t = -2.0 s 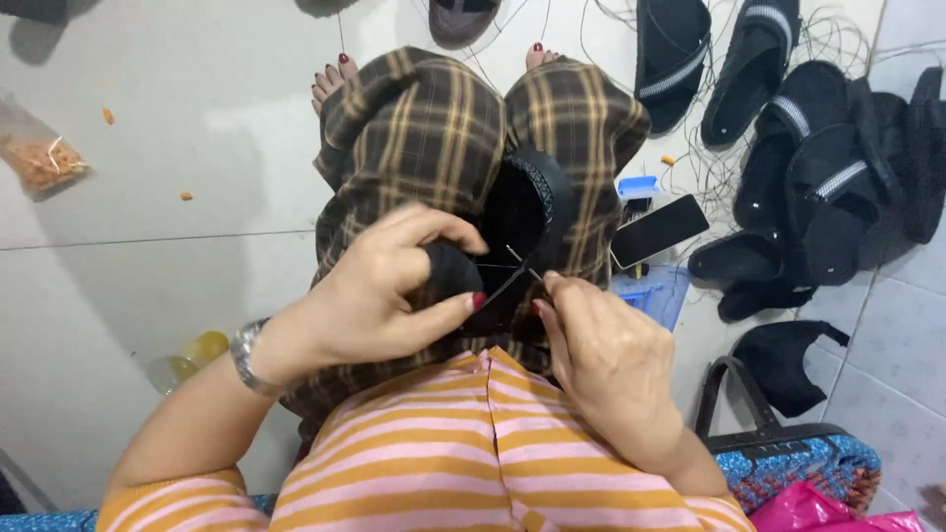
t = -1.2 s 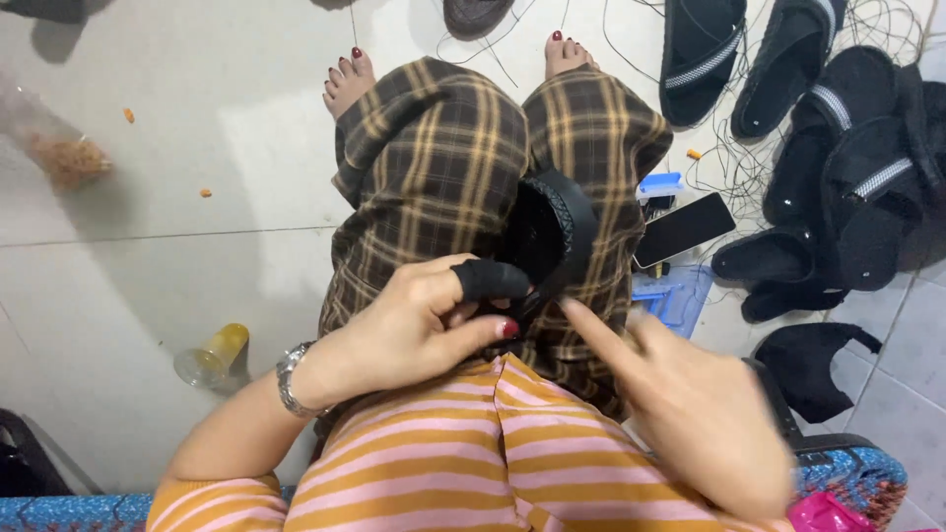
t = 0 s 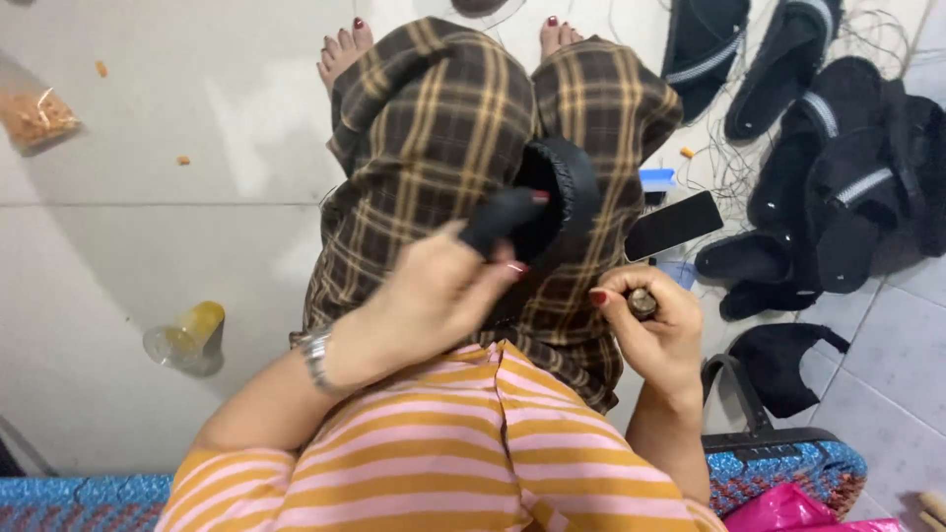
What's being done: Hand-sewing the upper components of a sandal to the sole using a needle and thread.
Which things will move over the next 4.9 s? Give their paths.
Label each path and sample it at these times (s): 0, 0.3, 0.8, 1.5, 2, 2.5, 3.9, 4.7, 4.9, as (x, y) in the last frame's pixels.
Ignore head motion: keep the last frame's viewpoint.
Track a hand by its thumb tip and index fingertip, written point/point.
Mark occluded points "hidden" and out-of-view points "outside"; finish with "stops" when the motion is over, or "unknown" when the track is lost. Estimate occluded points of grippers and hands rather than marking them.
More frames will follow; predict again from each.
black sandal with patterned strap: (547, 225) (528, 235) (527, 232) (533, 227) (536, 219) (526, 232) (527, 252) (544, 231) (544, 231)
wooden-handled sewing awl: (640, 303) (604, 321) (582, 323) (729, 295) (588, 280) (613, 333) (589, 290) (588, 303) (599, 306)
black sewing thread: (569, 284) (502, 256) (502, 297) (593, 265) (541, 252) (265, 148) (455, 233) stops
left hand: (503, 266)/(508, 234) (447, 243)/(450, 201) (455, 315)/(491, 235) (447, 259)/(444, 256) (498, 219)/(471, 242) (155, 107)/(101, 107) (576, 215)/(557, 153) (504, 528)/(511, 503) (537, 455)/(580, 375)
right hand: (601, 293)/(606, 302) (547, 322)/(560, 293) (545, 322)/(527, 313) (704, 286)/(724, 240) (536, 260)/(540, 268) (597, 345)/(569, 294) (582, 305)/(573, 253) (539, 424)/(539, 404) (599, 356)/(611, 339)

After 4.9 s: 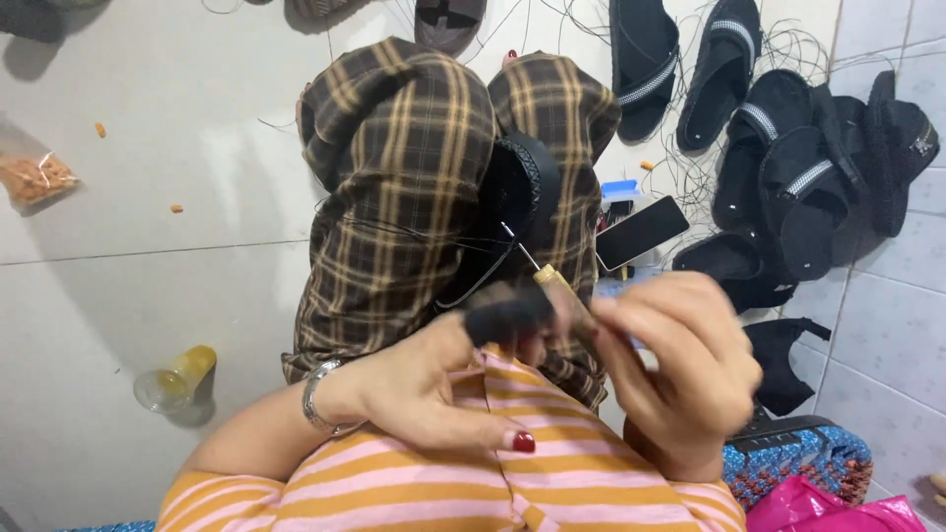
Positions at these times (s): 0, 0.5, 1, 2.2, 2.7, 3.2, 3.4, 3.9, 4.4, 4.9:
black sandal with patterned strap: (503, 226) (503, 226) (506, 218) (529, 218) (518, 229) (499, 225) (499, 225) (518, 225) (499, 236) (499, 236)
wooden-handled sewing awl: (559, 293) (545, 273) (547, 270) (599, 307) (590, 318) (634, 294) (649, 286) (584, 272) (581, 364) (595, 277)
black sewing thread: (421, 236) (421, 236) (485, 247) (527, 271) (508, 277) (641, 255) (553, 250) (527, 246) (381, 211) (474, 241)
left hand: (514, 440)/(546, 358) (505, 407)/(540, 290) (470, 302)/(474, 278) (508, 259)/(517, 226) (473, 295)/(488, 260) (147, 138)/(135, 162) (446, 263)/(449, 253) (472, 222)/(454, 251) (314, 190)/(301, 171) (476, 208)/(438, 170)
right hand: (565, 342)/(572, 321) (500, 351)/(497, 338) (547, 292)/(548, 258) (553, 321)/(555, 322) (553, 310)/(532, 289) unknown

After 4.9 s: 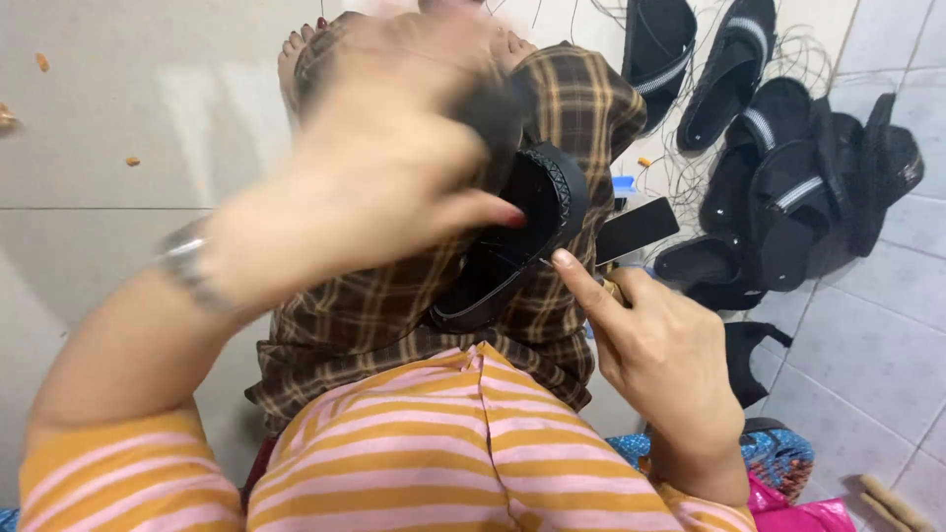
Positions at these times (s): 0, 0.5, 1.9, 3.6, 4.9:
black sandal with patterned strap: (520, 244) (522, 256) (529, 217) (510, 230) (510, 230)
wooden-handled sewing awl: (610, 290) (615, 291) (563, 269) (835, 343) (606, 268)
black sewing thread: (495, 251) (495, 251) (524, 244) (647, 285) (372, 211)
left hand: (492, 205)/(452, 157) (577, 228)/(551, 169) (491, 269)/(504, 254) (298, 182)/(306, 176) (137, 106)/(57, 71)
right hand: (601, 301)/(562, 250) (600, 318)/(580, 262) (572, 284)/(562, 247) (815, 292)/(846, 250) (587, 286)/(561, 240)

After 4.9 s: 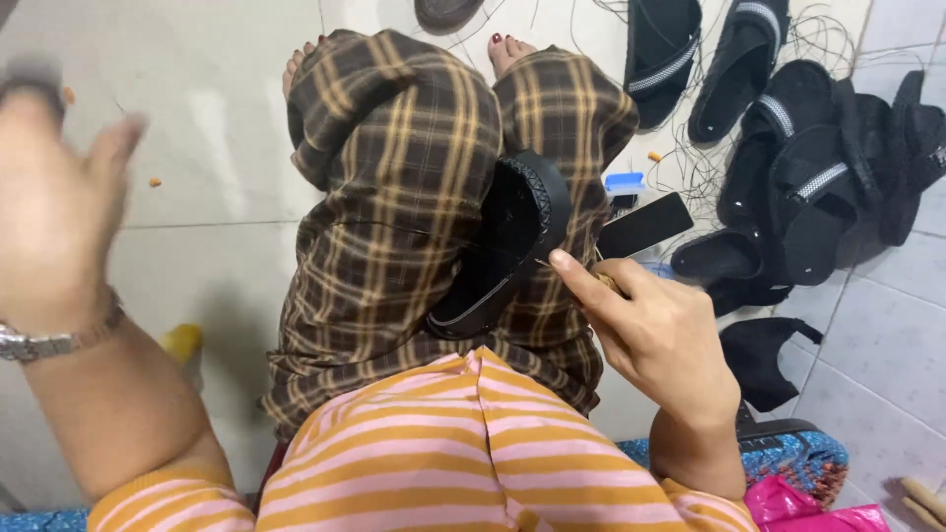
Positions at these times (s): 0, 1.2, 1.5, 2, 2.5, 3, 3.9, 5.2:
black sandal with patterned strap: (507, 245) (509, 262) (511, 241) (524, 236) (526, 240) (518, 233) (534, 245) (505, 253)
wooden-handled sewing awl: (606, 284) (610, 297) (589, 294) (574, 290) (645, 335) (592, 303) (637, 350) (888, 351)
black sewing thread: (377, 229) (507, 256) (513, 260) (526, 267) (555, 284) (527, 267) (566, 301) (653, 305)
left hand: (148, 142)/(73, 115) (556, 219)/(539, 183) (534, 256)/(486, 211) (481, 304)/(505, 291) (489, 290)/(503, 266) (483, 299)/(505, 281) (503, 299)/(532, 235) (272, 189)/(266, 143)
right hand: (588, 302)/(560, 257) (599, 320)/(570, 264) (581, 310)/(573, 266) (573, 294)/(568, 264) (639, 349)/(616, 291) (586, 319)/(554, 251) (596, 356)/(598, 310) (883, 304)/(904, 292)

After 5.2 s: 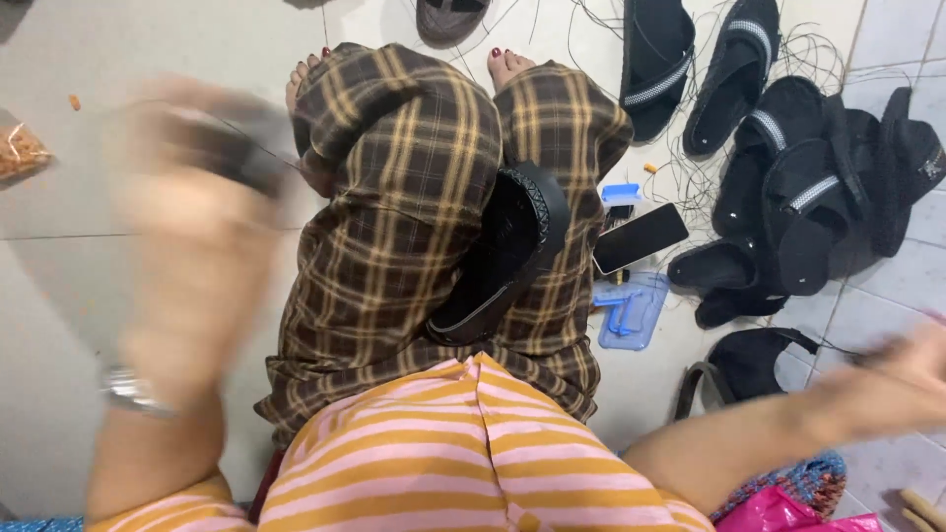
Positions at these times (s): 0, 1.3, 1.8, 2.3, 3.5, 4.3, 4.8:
black sandal with patterned strap: (504, 254) (504, 254) (519, 263) (522, 271) (525, 244) (534, 247) (539, 253)
wooden-handled sewing awl: (884, 352) (608, 280) (626, 305) (626, 307) (576, 287) (619, 324) (611, 333)
black sewing thread: (650, 303) (517, 263) (517, 263) (517, 263) (525, 263) (559, 304) (527, 299)
left hand: (278, 188)/(273, 143) (195, 127)/(112, 93) (552, 230)/(526, 195) (564, 232)/(533, 193) (495, 293)/(509, 276) (516, 276)/(530, 214) (492, 309)/(521, 250)
right hand: (878, 305)/(897, 293) (593, 297)/(558, 249) (623, 326)/(582, 252) (611, 319)/(587, 272) (580, 301)/(570, 259) (563, 330)/(571, 318) (565, 323)/(551, 302)

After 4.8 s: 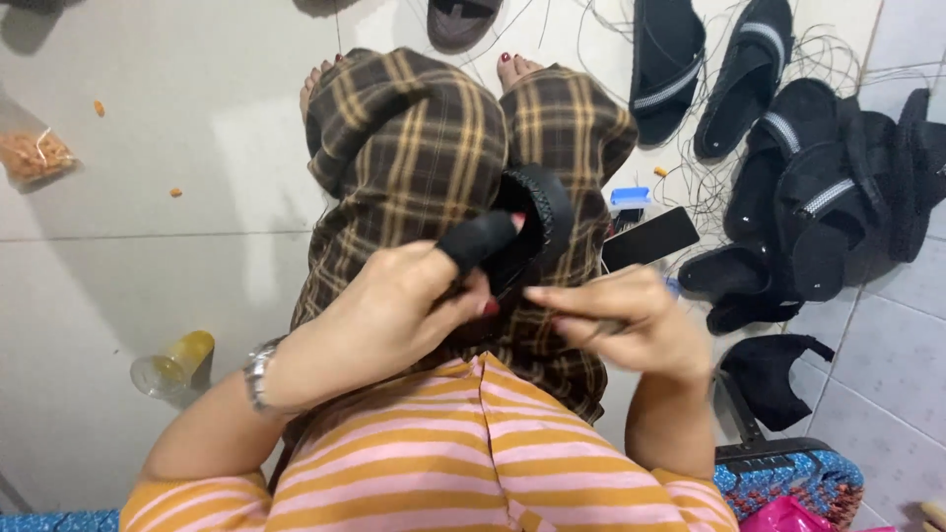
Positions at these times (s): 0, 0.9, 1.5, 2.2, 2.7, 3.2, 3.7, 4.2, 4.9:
black sandal with patterned strap: (526, 248) (513, 244) (501, 202) (500, 198) (507, 209) (507, 209) (544, 191) (547, 186) (510, 199)
wooden-handled sewing awl: (603, 327) (584, 280) (549, 231) (549, 253) (566, 383) (592, 279) (610, 281) (576, 266) (557, 272)
black sewing thread: (517, 296) (527, 265) hidden hidden (277, 255) (477, 246) (477, 246) (490, 249) (510, 254)
left hand: (480, 306)/(507, 246) (501, 244)/(467, 250) (492, 286)/(463, 279) (488, 255)/(459, 276) (202, 233)/(227, 221) (427, 272)/(397, 134) (516, 237)/(517, 181) (515, 239)/(522, 165) (482, 280)/(501, 256)
right hand: (556, 318)/(542, 298) (541, 275)/(549, 279) (517, 212)/(548, 125) (516, 223)/(565, 149) (571, 386)/(540, 358) (585, 290)/(548, 246) (599, 300)/(575, 227) (586, 284)/(559, 229) (558, 268)/(553, 245)

